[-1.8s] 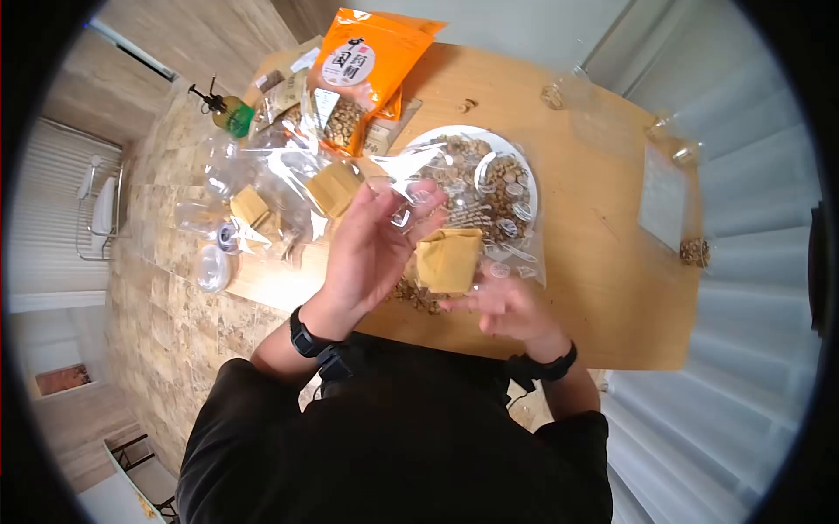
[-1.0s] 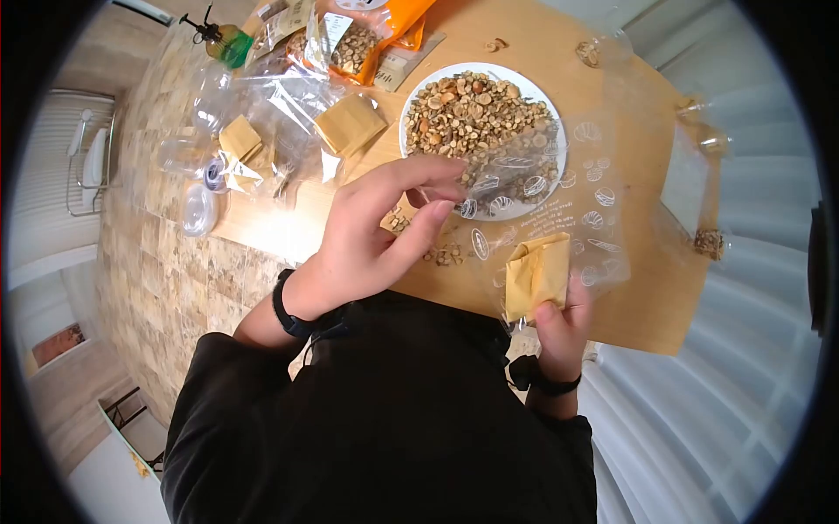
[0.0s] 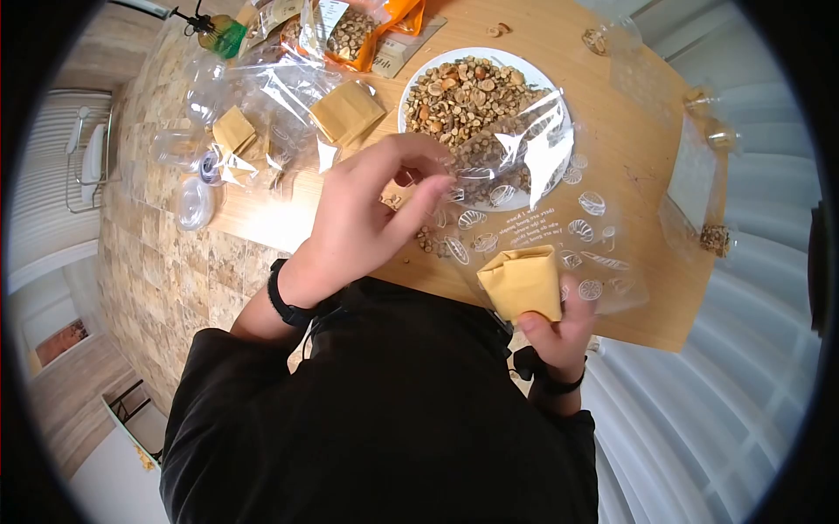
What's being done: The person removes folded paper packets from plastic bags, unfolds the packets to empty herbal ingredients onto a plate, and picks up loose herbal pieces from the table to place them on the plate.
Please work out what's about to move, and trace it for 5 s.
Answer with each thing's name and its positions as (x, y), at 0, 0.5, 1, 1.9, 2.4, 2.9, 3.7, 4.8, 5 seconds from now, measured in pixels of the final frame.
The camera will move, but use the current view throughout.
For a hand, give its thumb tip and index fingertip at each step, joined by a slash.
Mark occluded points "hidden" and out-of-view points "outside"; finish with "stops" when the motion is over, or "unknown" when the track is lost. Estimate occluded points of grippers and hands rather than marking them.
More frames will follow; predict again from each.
yellow paper packet: (522, 283) (550, 267) (550, 273) (518, 322) (521, 329) (523, 327) (527, 289) (539, 300) (534, 288)
clear plastic bag with white print: (540, 210) (543, 215) (540, 215) (509, 272) (490, 283) (486, 284) (523, 224) (526, 237) (533, 226)
left hand: (442, 182)/(436, 151) (423, 219)/(445, 180) (425, 228)/(435, 215) (433, 207)/(462, 151) (437, 213)/(427, 199) (441, 206)/(425, 198) (461, 217)/(423, 175) (386, 152)/(397, 187) (430, 202)/(424, 204)
right hand: (520, 317)/(536, 269) (566, 296)/(552, 247) (560, 304)/(551, 259) (528, 347)/(532, 307) (532, 354)/(531, 304) (544, 345)/(530, 292) (536, 314)/(544, 279) (551, 326)/(550, 292) (542, 317)/(547, 282)

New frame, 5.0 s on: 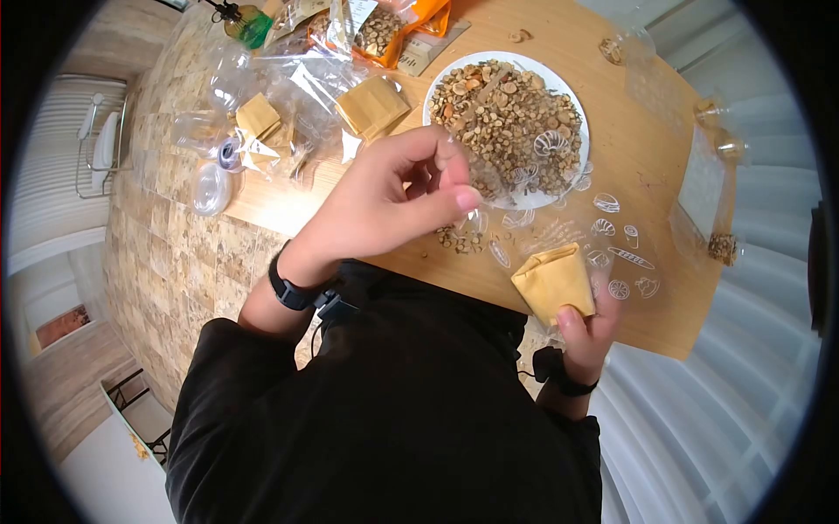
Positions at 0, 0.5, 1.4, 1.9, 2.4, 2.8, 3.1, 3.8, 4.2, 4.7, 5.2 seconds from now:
yellow paper packet: (553, 282) (571, 291) (524, 288) (500, 287) (352, 113) (444, 180) (502, 241) (529, 219) (512, 207) (518, 246) (487, 233)
clear plastic bag with white print: (557, 216) (560, 223) (497, 242) (477, 240) (588, 208) (592, 265) (606, 287) (560, 242) (545, 246) (545, 251) (544, 240)
left hand: (468, 181)/(459, 187) (425, 182)/(411, 199) (438, 176)/(463, 188) (472, 285)/(492, 260) (327, 111)/(332, 77) (414, 175)/(428, 184) (480, 246)/(488, 247) (462, 166)/(515, 208) (483, 183)/(488, 207) (508, 234)/(499, 230) (471, 224)/(461, 222)
right hand: (561, 310)/(566, 276) (586, 315)/(586, 274) (532, 316)/(536, 270) (515, 315)/(517, 275) (641, 268)/(606, 222) (642, 285)/(619, 248) (656, 300)/(642, 283) (613, 274)/(576, 252) (593, 291)/(552, 267) (549, 247)/(571, 206) (604, 228)/(591, 228)

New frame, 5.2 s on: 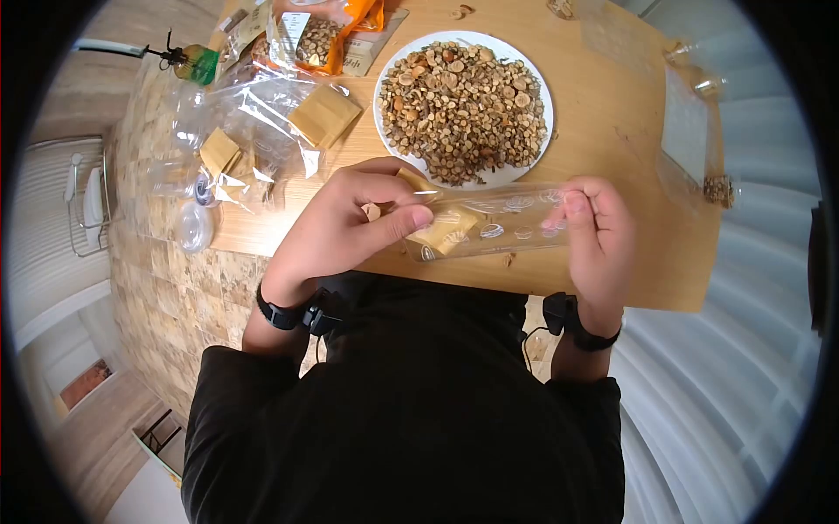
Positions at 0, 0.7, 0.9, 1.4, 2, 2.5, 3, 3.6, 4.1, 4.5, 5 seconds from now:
yellow paper packet: (443, 223) (425, 203) (436, 208) (467, 218) (450, 211) (446, 188) (467, 184) (435, 180) (465, 164) (476, 157) (460, 170)
clear plastic bag with white print: (496, 220) (641, 255) (645, 247) stops
left hand: (424, 217)/(416, 216) (402, 202)/(415, 194) (409, 205)/(420, 191) (428, 241)/(455, 201) (401, 192)/(420, 186) (430, 197)/(441, 179) (411, 180)/(440, 204) (374, 149)/(403, 154) (462, 236)/(460, 180) (438, 221)/(440, 166) (419, 207)/(440, 193)
right hand: (571, 193)/(557, 195) (690, 234)/(681, 234) (685, 224)/(680, 225) (554, 256)/(556, 212) (489, 226)/(495, 183) (455, 237)/(479, 169) (489, 223)/(538, 157) (501, 214)/(490, 184) (480, 214)/(492, 183) (482, 218)/(491, 187) (506, 206)/(519, 186)

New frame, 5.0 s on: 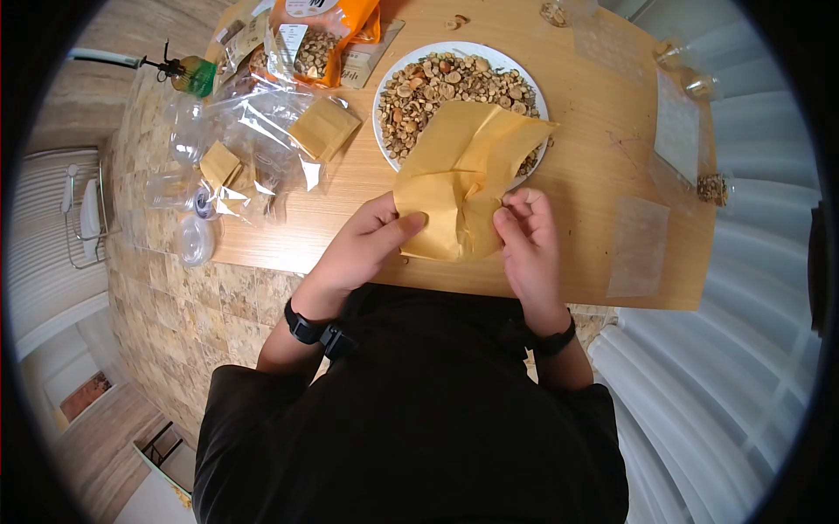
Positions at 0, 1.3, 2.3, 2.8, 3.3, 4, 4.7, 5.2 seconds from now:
yellow paper packet: (461, 181) (479, 181) (566, 130) (580, 127) (567, 150) (460, 221) (463, 195) (600, 174)
left hand: (424, 218)/(443, 203) (370, 212)/(375, 215) (385, 189)/(396, 193) (396, 198)/(408, 202) (416, 195)/(431, 202) (364, 155)/(372, 128) (383, 141)/(418, 134) (369, 153)/(387, 150)
right hand: (507, 214)/(518, 194) (537, 211)/(503, 192) (629, 173)/(601, 149) (635, 172)/(618, 150) (613, 188)/(611, 143) (558, 220)/(533, 239) (545, 251)/(551, 198) (661, 205)/(662, 186)

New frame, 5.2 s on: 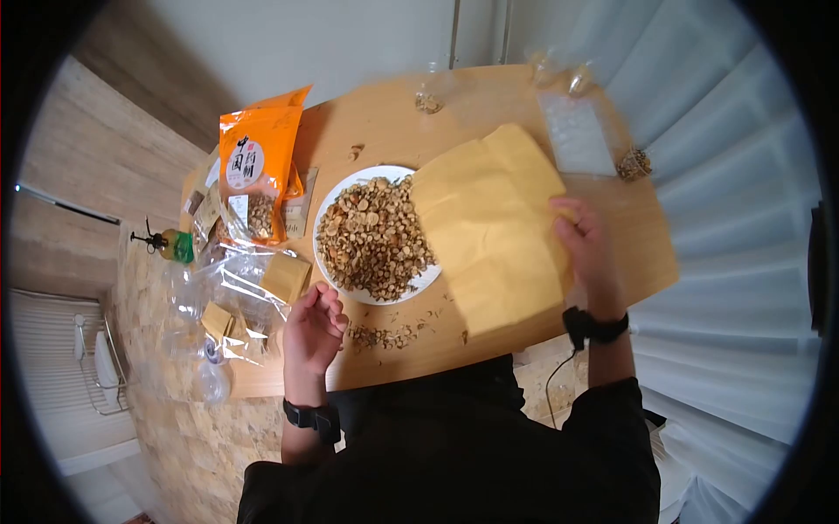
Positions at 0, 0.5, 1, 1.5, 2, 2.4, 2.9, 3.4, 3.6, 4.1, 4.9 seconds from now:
yellow paper packet: (496, 229) (534, 158) stops
yellow paper packet: (285, 278) (285, 278) (285, 278) (285, 278) (285, 278) (285, 278) (285, 278) (298, 272) (303, 268) (354, 275) (427, 236)
plain clear plastic bag: (260, 275) (260, 275) (260, 275) (260, 275) (260, 275) (256, 272) (260, 273) (267, 268) (275, 263) (314, 262) (392, 259)
left hand: (311, 292)/(321, 286) (310, 311)/(317, 309) (316, 310)/(323, 310) (270, 317)/(274, 311) (248, 287)/(236, 284) (252, 280)/(229, 276) (258, 309)/(235, 298) (254, 300)/(231, 299) (262, 290)/(252, 283) (264, 305)/(268, 298) (293, 366)/(295, 344)
right hand: (557, 223)/(551, 207) (578, 142)/(572, 139) (578, 158)/(581, 150) (489, 205)/(478, 198) (471, 197)/(459, 210) (468, 203)/(453, 217) (467, 208)/(450, 221) (465, 211)/(447, 222) (463, 215)/(445, 225) (473, 260)/(417, 267) (452, 236)/(429, 232)

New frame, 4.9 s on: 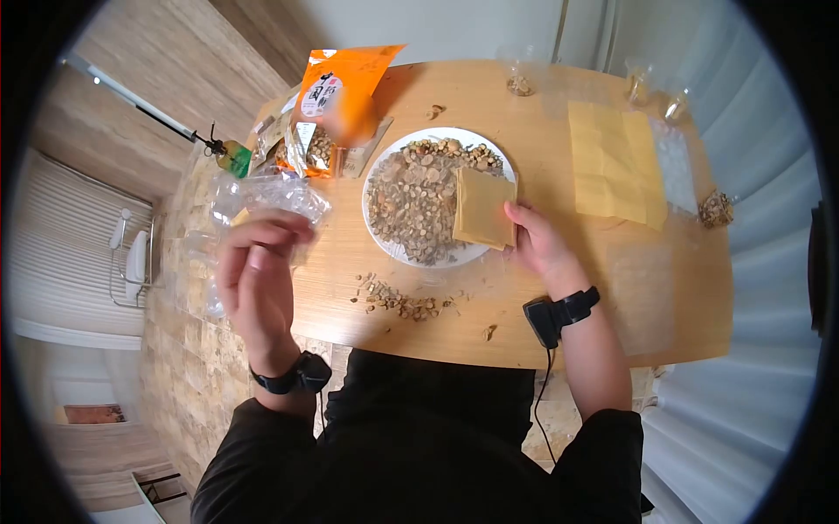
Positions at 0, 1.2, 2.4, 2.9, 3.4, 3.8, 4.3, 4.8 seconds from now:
yellow paper packet: (485, 207) (476, 231) (343, 199) (350, 204) (355, 203) (393, 201) (437, 212) (438, 216)
plain clear plastic bag: (439, 216) (451, 228) (480, 217) (670, 242) (647, 299) (593, 260) stops
left hand: (268, 259)/(280, 233) (459, 244)/(463, 235) (337, 185)/(371, 182) (335, 195)/(365, 186) (340, 198)/(369, 187) (347, 216)/(363, 187) (380, 228)/(389, 188) (384, 236)/(404, 191)
right hand: (510, 205)/(486, 197) (515, 216)/(487, 212) (528, 192)/(524, 163) (697, 273)/(717, 253) (678, 329)/(681, 319) (654, 294)/(664, 276) (426, 226)/(423, 203) (439, 227)/(435, 197)

